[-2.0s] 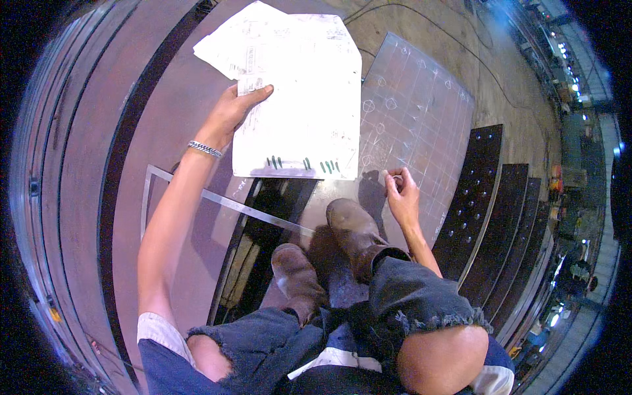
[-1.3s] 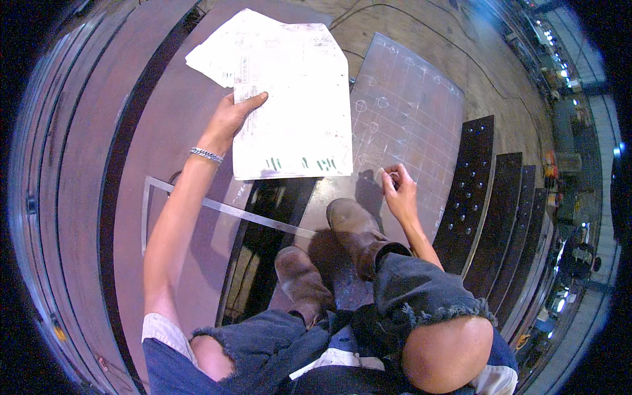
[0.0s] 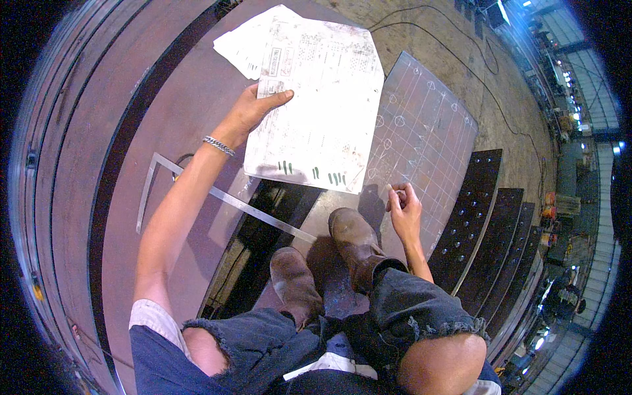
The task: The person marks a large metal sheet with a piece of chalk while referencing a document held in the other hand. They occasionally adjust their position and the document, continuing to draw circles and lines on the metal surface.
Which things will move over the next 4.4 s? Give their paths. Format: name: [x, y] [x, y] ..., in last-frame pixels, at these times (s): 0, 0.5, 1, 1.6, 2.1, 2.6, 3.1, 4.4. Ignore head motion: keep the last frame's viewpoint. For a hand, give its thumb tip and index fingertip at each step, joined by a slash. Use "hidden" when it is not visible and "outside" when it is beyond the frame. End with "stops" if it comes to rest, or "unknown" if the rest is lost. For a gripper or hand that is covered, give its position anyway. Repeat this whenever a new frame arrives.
small white chalk piece: [389, 187] [388, 186] [387, 186] [385, 187] [386, 186] [386, 185] [385, 184] [402, 170]
right hand: [393, 192]/[395, 190] [393, 190]/[394, 191] [391, 191]/[393, 190] [391, 191]/[392, 191] [391, 192]/[392, 192] [389, 190]/[391, 191] [390, 189]/[391, 189] [406, 173]/[406, 174]

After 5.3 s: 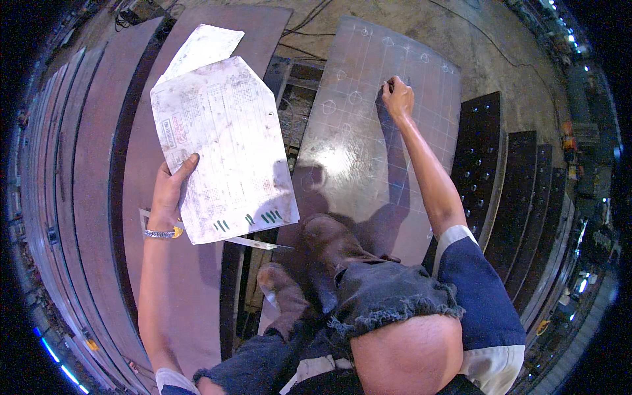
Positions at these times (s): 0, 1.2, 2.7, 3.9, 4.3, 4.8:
small white chalk piece: [383, 85] [380, 86] [368, 115] [375, 137] [369, 154] [365, 156]
right hand: [387, 83]/[392, 84] [383, 83]/[386, 83] [371, 115]/[375, 114] [378, 138]/[382, 136] [370, 156]/[375, 157] [369, 159]/[374, 160]

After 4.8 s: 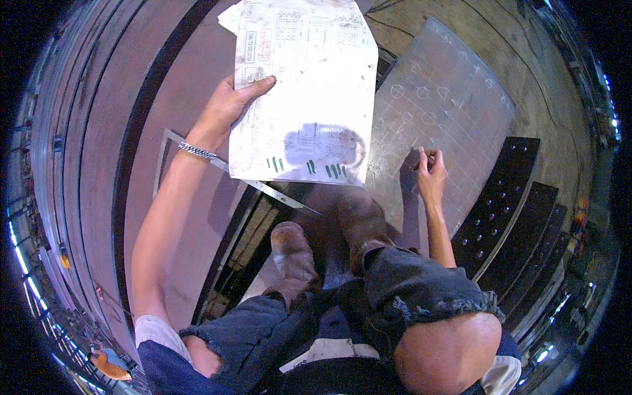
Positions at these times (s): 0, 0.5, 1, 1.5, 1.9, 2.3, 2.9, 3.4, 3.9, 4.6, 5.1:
stained paper drawing document: [305, 89] [292, 97] [285, 97] [286, 100] [286, 101] [285, 100] [297, 96] [307, 92] [302, 56] [449, 105] [472, 103]
small white chalk piece: [420, 149] [422, 149] [420, 142] [420, 151] [409, 166] [397, 169] [401, 175] [478, 274] [481, 252] [460, 212] [481, 229]
left hand: [275, 83]/[272, 80] [260, 82]/[259, 82] [255, 87]/[252, 87] [256, 86]/[254, 86] [257, 85]/[254, 85] [256, 85]/[256, 83] [268, 81]/[265, 78] [274, 76]/[273, 73] [265, 45]/[260, 37] [472, 134]/[418, 28] [470, 92]/[427, 42]
right hand: [423, 153]/[426, 155] [425, 152]/[428, 155] [421, 143]/[424, 145] [420, 153]/[424, 154] [411, 170]/[416, 169] [399, 171]/[403, 171] [404, 179]/[412, 180] [480, 278]/[483, 274] [483, 252]/[485, 250] [462, 212]/[463, 209] [483, 230]/[484, 228]

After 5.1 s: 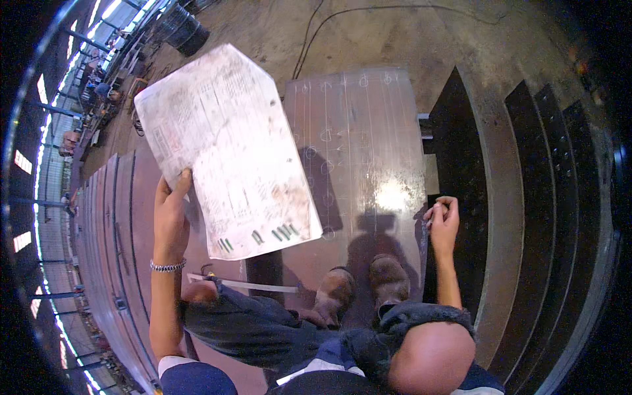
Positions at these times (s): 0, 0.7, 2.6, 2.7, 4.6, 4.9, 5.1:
stained paper drawing document: [232, 156] [242, 126] [295, 144] [293, 135] hidden hidden [214, 150]
small white chalk piece: [436, 204] [391, 108] hidden hidden [444, 203] [435, 189] [429, 181]
left hand: [184, 171]/[185, 162] [192, 148]/[199, 136] [243, 144]/[240, 130] [247, 137]/[244, 123] unknown
right hand: [439, 203]/[439, 201] [402, 126]/[399, 113] [392, 169]/[389, 155] [395, 167]/[391, 152] [439, 215]/[440, 209] [435, 214]/[435, 210] [423, 187]/[426, 181]

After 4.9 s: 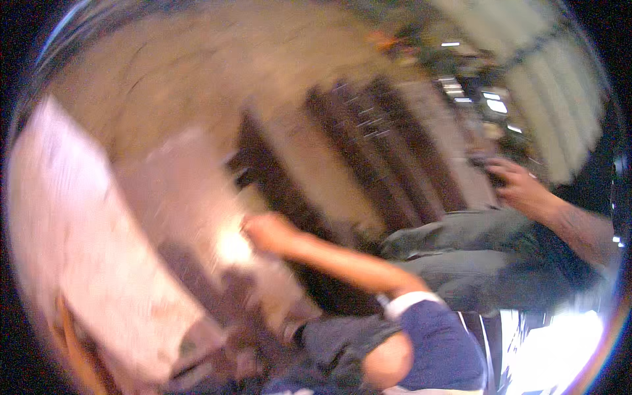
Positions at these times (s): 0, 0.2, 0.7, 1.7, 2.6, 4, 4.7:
stained paper drawing document: hidden [84, 261] [93, 284] [94, 271] stops
small white chalk piece: [235, 218] [228, 215] [215, 200] [205, 206] [204, 201] [208, 214] [206, 214]
right hand: [245, 235]/[244, 232] [226, 221]/[226, 216] [216, 203]/[216, 196] [207, 209]/[208, 203] [205, 204]/[207, 198] [209, 215]/[209, 209] [207, 217]/[209, 211]

